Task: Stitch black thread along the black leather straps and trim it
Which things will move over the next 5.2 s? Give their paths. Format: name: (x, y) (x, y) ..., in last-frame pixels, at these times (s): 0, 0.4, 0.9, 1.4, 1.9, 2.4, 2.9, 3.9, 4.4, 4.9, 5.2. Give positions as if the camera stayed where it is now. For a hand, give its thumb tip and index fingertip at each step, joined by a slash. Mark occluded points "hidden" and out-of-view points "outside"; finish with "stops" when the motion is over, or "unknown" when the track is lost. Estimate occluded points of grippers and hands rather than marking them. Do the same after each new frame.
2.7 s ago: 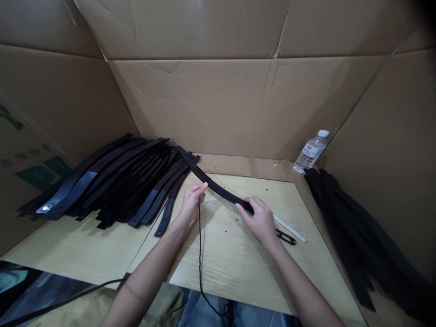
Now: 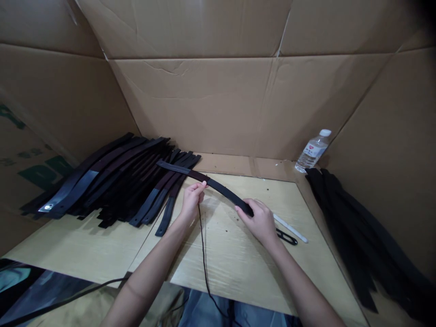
long black thread: (204, 251) (204, 251) (204, 251) (208, 251) (209, 252) (210, 252) (210, 252) (215, 252) stops
left hand: (206, 182)/(207, 189) (207, 182)/(207, 190) (208, 182)/(209, 191) (209, 183)/(200, 193) (209, 183)/(202, 192) (209, 184)/(205, 192) (211, 184)/(206, 195) (205, 182)/(209, 187) (207, 181)/(200, 196) stops

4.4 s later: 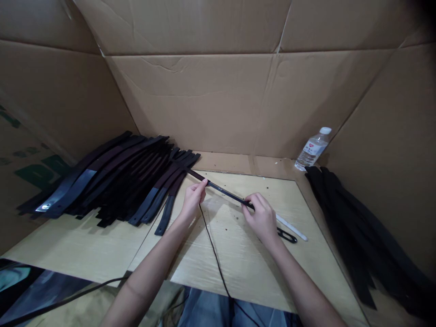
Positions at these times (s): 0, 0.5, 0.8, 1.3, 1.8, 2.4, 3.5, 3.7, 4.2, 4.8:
long black thread: (215, 251) (215, 251) (214, 251) (213, 251) (214, 249) (212, 247) (209, 236) (210, 237) (209, 241) (209, 242)
left hand: (207, 180)/(199, 194) (205, 181)/(199, 192) (205, 181)/(200, 192) (207, 181)/(206, 187) (208, 181)/(200, 193) (205, 180)/(199, 192) (208, 181)/(200, 196) (206, 181)/(200, 196) (207, 182)/(208, 188) (214, 184)/(206, 193)
right hand: (246, 205)/(246, 204) (239, 205)/(243, 204) (239, 205)/(242, 202) (240, 205)/(244, 199) (245, 207)/(241, 201) (237, 206)/(237, 198) (241, 209)/(239, 205) (238, 205)/(237, 199) (238, 205)/(239, 198) (242, 206)/(242, 204)

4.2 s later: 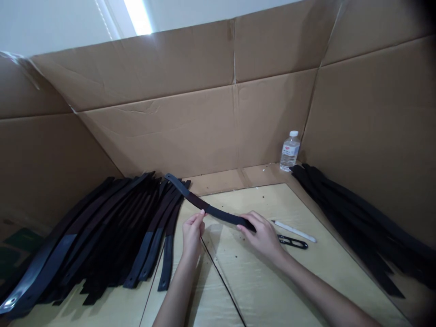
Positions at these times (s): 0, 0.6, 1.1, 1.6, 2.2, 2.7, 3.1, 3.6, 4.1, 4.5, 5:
left hand: (204, 211)/(206, 216) (212, 211)/(206, 223) (204, 210)/(199, 223) (201, 210)/(200, 222) (203, 210)/(202, 220) (203, 211)/(202, 217) (203, 211)/(202, 219) (201, 209)/(196, 222) stops
right hand: (241, 225)/(240, 218) (245, 226)/(245, 223) (240, 228)/(240, 222) (238, 230)/(239, 227) (245, 226)/(236, 221) (240, 228)/(242, 233) (242, 226)/(239, 224) (239, 231)/(236, 225) (238, 233)/(237, 226) (240, 232)/(238, 225) (246, 229)/(243, 225)

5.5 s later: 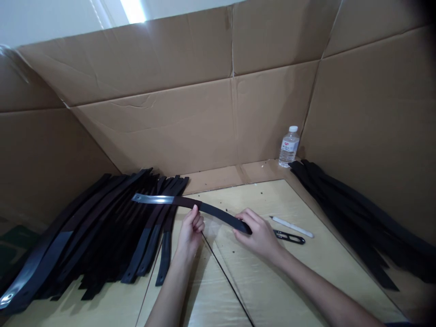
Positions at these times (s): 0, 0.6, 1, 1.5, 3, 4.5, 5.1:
right hand: (238, 229)/(235, 221) (235, 226)/(238, 233) (235, 221)/(238, 231) (235, 228)/(238, 232) (235, 229)/(234, 221) stops

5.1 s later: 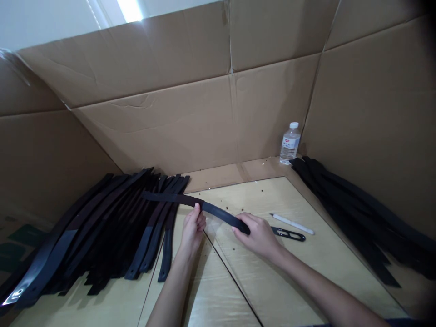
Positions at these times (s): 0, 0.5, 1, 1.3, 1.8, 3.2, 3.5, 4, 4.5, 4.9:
left hand: (199, 204)/(196, 218) (204, 206)/(203, 215) (198, 205)/(206, 205) (197, 205)/(204, 209) (198, 204)/(198, 216) (199, 204)/(197, 215) (200, 205)/(197, 216) (201, 205)/(198, 216) (204, 208)/(208, 205) (202, 209)/(209, 205)
right hand: (236, 228)/(235, 222) (243, 221)/(242, 219) (236, 220)/(243, 227) (237, 220)/(240, 223) (236, 220)/(241, 220) (236, 223)/(241, 217) (236, 220)/(240, 218) (237, 221)/(242, 220) (240, 226)/(243, 225) (235, 224)/(237, 224)

